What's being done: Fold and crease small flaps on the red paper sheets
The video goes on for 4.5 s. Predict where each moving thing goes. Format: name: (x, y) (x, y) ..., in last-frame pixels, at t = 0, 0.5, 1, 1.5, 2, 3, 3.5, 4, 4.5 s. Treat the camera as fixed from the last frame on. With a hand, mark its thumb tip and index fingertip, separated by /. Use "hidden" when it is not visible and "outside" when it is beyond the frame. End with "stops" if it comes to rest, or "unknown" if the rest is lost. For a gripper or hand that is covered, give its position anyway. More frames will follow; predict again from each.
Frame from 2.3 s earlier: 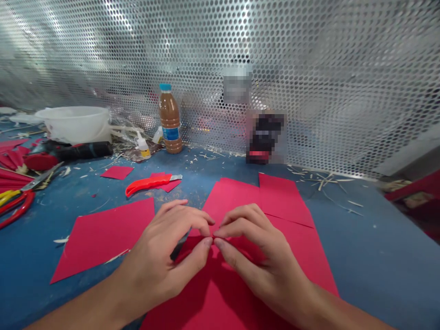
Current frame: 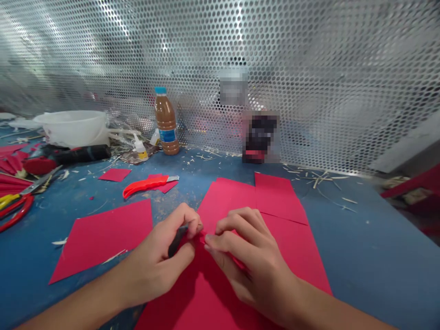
small creased red paper piece: (206, 237) (209, 225) (210, 236) (212, 238) (210, 229) (212, 235) (210, 231) (209, 246) (212, 247)
left hand: (189, 238)/(192, 241) (180, 227)/(184, 227) (201, 234)/(199, 244) (205, 241)/(199, 253) (193, 228)/(189, 240) (210, 248)/(208, 228) (204, 227)/(202, 235) (201, 243)/(203, 251) (205, 242)/(208, 250)
right hand: (218, 241)/(211, 251) (224, 235)/(221, 249) (225, 248)/(207, 230) (231, 257)/(217, 251) (232, 233)/(223, 231) (212, 229)/(233, 241) (215, 229)/(220, 240) (216, 245)/(218, 254) (218, 247)/(218, 256)

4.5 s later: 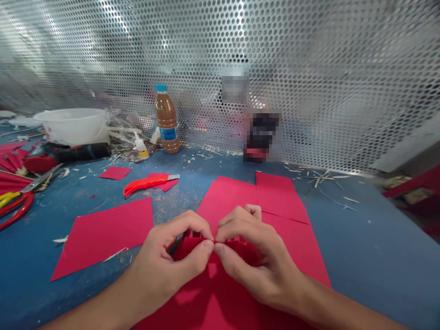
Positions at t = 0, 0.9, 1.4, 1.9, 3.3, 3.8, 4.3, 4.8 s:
small creased red paper piece: (213, 246) (215, 233) (214, 222) (208, 223) stops
left hand: (206, 240)/(209, 248) (206, 224)/(204, 234) (192, 237)/(207, 227) (195, 243)/(206, 228) (199, 238)/(206, 220) (203, 244)/(204, 219) (205, 244)/(205, 219) (200, 246)/(204, 225)
right hand: (219, 246)/(219, 254) (221, 231)/(219, 224) (229, 227)/(214, 212) (221, 239)/(207, 222) (225, 241)/(206, 222) (220, 253)/(206, 222) (216, 255)/(207, 221) (219, 261)/(208, 222)

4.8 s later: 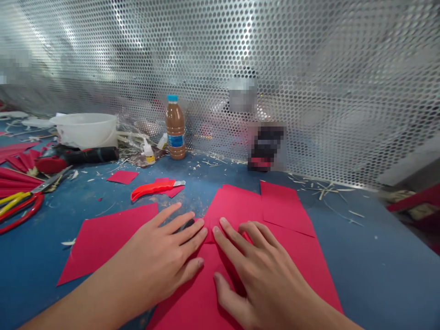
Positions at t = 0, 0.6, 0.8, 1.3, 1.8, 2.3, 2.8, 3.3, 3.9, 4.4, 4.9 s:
small creased red paper piece: (210, 232) (212, 232) (211, 232) (209, 235) (205, 232) (205, 227) (204, 227) (215, 247) (222, 245) (232, 237) (236, 231)
small red paper square: hidden hidden hidden hidden hidden hidden hidden hidden (207, 279) (208, 268) (204, 253)
left hand: (206, 255)/(210, 233) (204, 250)/(208, 237) (200, 237)/(206, 223) (203, 248)/(208, 213) (205, 244)/(199, 223) (207, 236)/(199, 220) (199, 232)/(198, 225) (226, 255)/(227, 247) (220, 257)/(222, 235) (200, 271)/(199, 252) (201, 258)/(212, 246)
right hand: (224, 271)/(213, 230) (225, 269)/(218, 233) (227, 256)/(217, 230) (226, 261)/(213, 225) (224, 265)/(206, 235) (226, 261)/(209, 231) (226, 257)/(213, 226) (229, 250)/(218, 243) (227, 248)/(221, 253) (232, 235)/(233, 241) (233, 229)/(237, 237)

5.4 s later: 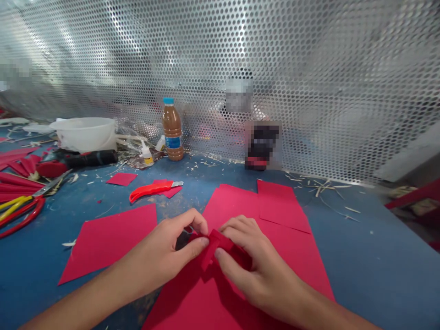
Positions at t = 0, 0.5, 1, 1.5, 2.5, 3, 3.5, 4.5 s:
orange utility knife: (155, 189) (155, 189) (155, 189) (155, 189) (196, 211) (150, 183) (156, 184) (151, 189)
small creased red paper piece: (222, 245) (215, 238) (212, 240) (212, 240) (212, 231) (156, 190) (159, 190) (161, 186)
small red paper square: (208, 249) (209, 247) (209, 247) (210, 245) hidden hidden hidden (250, 246)
left hand: (206, 237)/(205, 239) (211, 237)/(211, 233) (212, 238)/(205, 245) (206, 235)/(209, 241) (208, 221)/(203, 217) (159, 187)/(151, 194) (161, 183)/(156, 178) (201, 241)/(216, 245)
right hand: (220, 247)/(226, 262) (219, 241)/(231, 259) (221, 242)/(223, 256) (221, 240)/(223, 251) (225, 233)/(227, 243) (227, 237)/(223, 224) (229, 239)/(223, 233) (254, 270)/(248, 241)

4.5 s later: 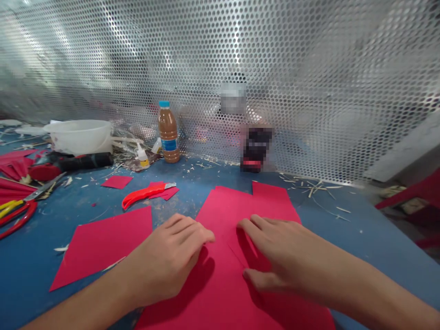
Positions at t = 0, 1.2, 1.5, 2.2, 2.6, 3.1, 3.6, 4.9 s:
small red paper square: (244, 247) (241, 250) (240, 250) (209, 215) (212, 226) (215, 233) (215, 240) (217, 237)
left hand: (196, 243)/(211, 247) (196, 244)/(212, 251) (214, 263)/(217, 252) (207, 226)/(196, 240) (209, 233)/(198, 248) (214, 236)/(206, 243) (211, 234)/(204, 247) (201, 223)/(201, 245)
right hand: (248, 271)/(242, 242) (256, 272)/(241, 253) (240, 256)/(237, 254) (222, 238)/(214, 228) (229, 236)/(216, 217) (221, 228)/(224, 213) (214, 234)/(221, 250) (217, 228)/(225, 246)

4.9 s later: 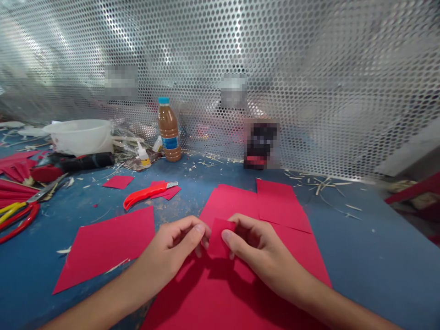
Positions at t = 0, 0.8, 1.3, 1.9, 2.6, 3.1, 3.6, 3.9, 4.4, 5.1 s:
small red paper square: (221, 238) (221, 245) (220, 246) (217, 245) (212, 237) (210, 230) (211, 231) (210, 229) (209, 243) (200, 242)
left hand: (204, 224)/(205, 246) (213, 237)/(206, 252) (213, 238)/(204, 256) (209, 236)/(200, 254) (205, 229)/(197, 247) (203, 226)/(194, 244) (205, 224)/(194, 243) (203, 224)/(192, 244) (211, 239)/(207, 237) (197, 220)/(193, 232)
right hand: (221, 229)/(229, 248) (217, 236)/(229, 253) (226, 230)/(233, 255) (221, 232)/(229, 248) (217, 234)/(230, 256) (217, 237)/(229, 252) (217, 241)/(240, 257) (222, 227)/(230, 250) (216, 245)/(224, 260) (215, 248)/(216, 256)

